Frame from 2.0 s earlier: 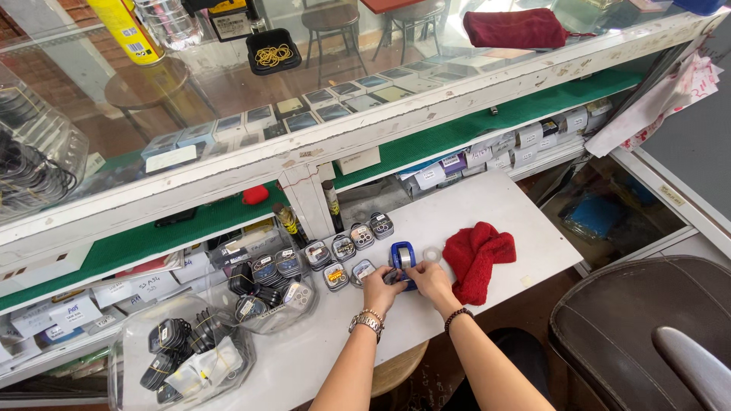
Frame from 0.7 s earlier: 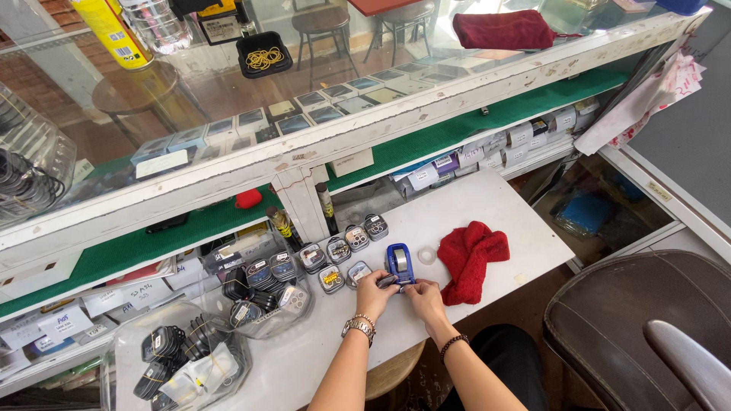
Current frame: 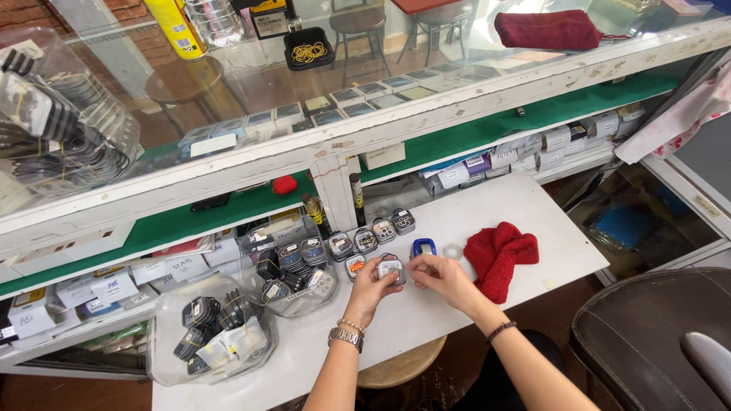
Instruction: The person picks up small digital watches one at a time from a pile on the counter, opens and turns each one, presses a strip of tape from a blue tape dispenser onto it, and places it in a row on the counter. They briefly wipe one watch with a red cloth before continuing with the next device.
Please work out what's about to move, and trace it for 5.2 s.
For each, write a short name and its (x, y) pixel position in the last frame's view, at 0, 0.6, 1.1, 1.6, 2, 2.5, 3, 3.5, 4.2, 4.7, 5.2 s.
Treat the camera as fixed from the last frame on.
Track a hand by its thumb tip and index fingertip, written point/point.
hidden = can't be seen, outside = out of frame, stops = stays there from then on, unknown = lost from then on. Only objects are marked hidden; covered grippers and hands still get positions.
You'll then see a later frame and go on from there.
small clear plastic case with label: (391, 272) (393, 271) (386, 270) (377, 269) (379, 277) (408, 277) (409, 279) (408, 280) (394, 274) (396, 278) (388, 275)
left hand: (395, 273)/(394, 260) (396, 268)/(397, 256) (391, 263)/(392, 260) (387, 261)/(384, 258) (388, 270)/(386, 270) (422, 285)/(409, 272) (423, 286)/(410, 275) (423, 284)/(410, 273) (393, 271)/(398, 268) stops
right hand: (415, 278)/(410, 268) (407, 273)/(400, 238) (407, 265)/(401, 237) (395, 280)/(393, 262) (391, 287)/(381, 296) (427, 271)/(431, 274) (432, 281)/(437, 287) (427, 285)/(429, 292) (421, 270)/(414, 244) (411, 277)/(399, 243) (406, 276)/(392, 245)

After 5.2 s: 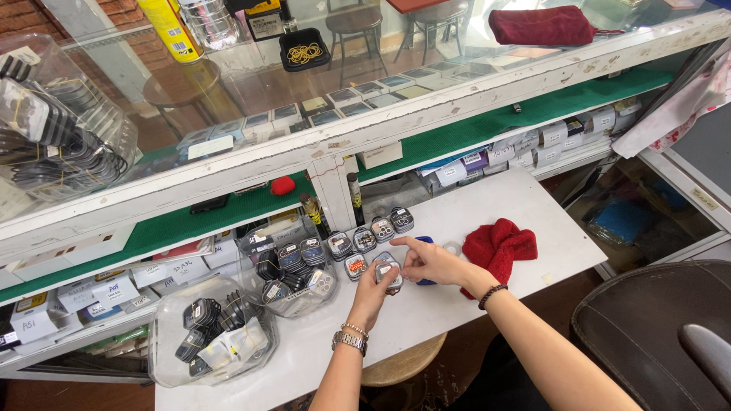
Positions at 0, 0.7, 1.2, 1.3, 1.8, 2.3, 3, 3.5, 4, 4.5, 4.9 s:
small clear plastic case with label: (387, 274) (370, 277) (364, 289) (371, 283) (388, 265) hidden hidden hidden hidden hidden hidden
stack of small dark plastic cases: (383, 259) (383, 259) (383, 259) (383, 259) (380, 266) (378, 267) (371, 285) (378, 289) stops
left hand: (397, 269)/(397, 269) (377, 269)/(373, 269) (373, 283)/(372, 284) (377, 275)/(368, 273) (373, 275)/(379, 276) (371, 273)/(380, 274) (376, 301)/(372, 278) (377, 301)/(368, 277) (378, 307)/(375, 288) (378, 309)/(378, 280) (380, 308)/(378, 289)
right hand: (405, 275)/(391, 244) (385, 287)/(385, 270) (379, 296)/(373, 303) (380, 294)/(376, 299) (397, 264)/(402, 261) (384, 275)/(387, 256) (381, 291)/(379, 281) (401, 282)/(396, 278) (391, 303)/(386, 280) (389, 305)/(382, 288) (395, 268)/(391, 254)

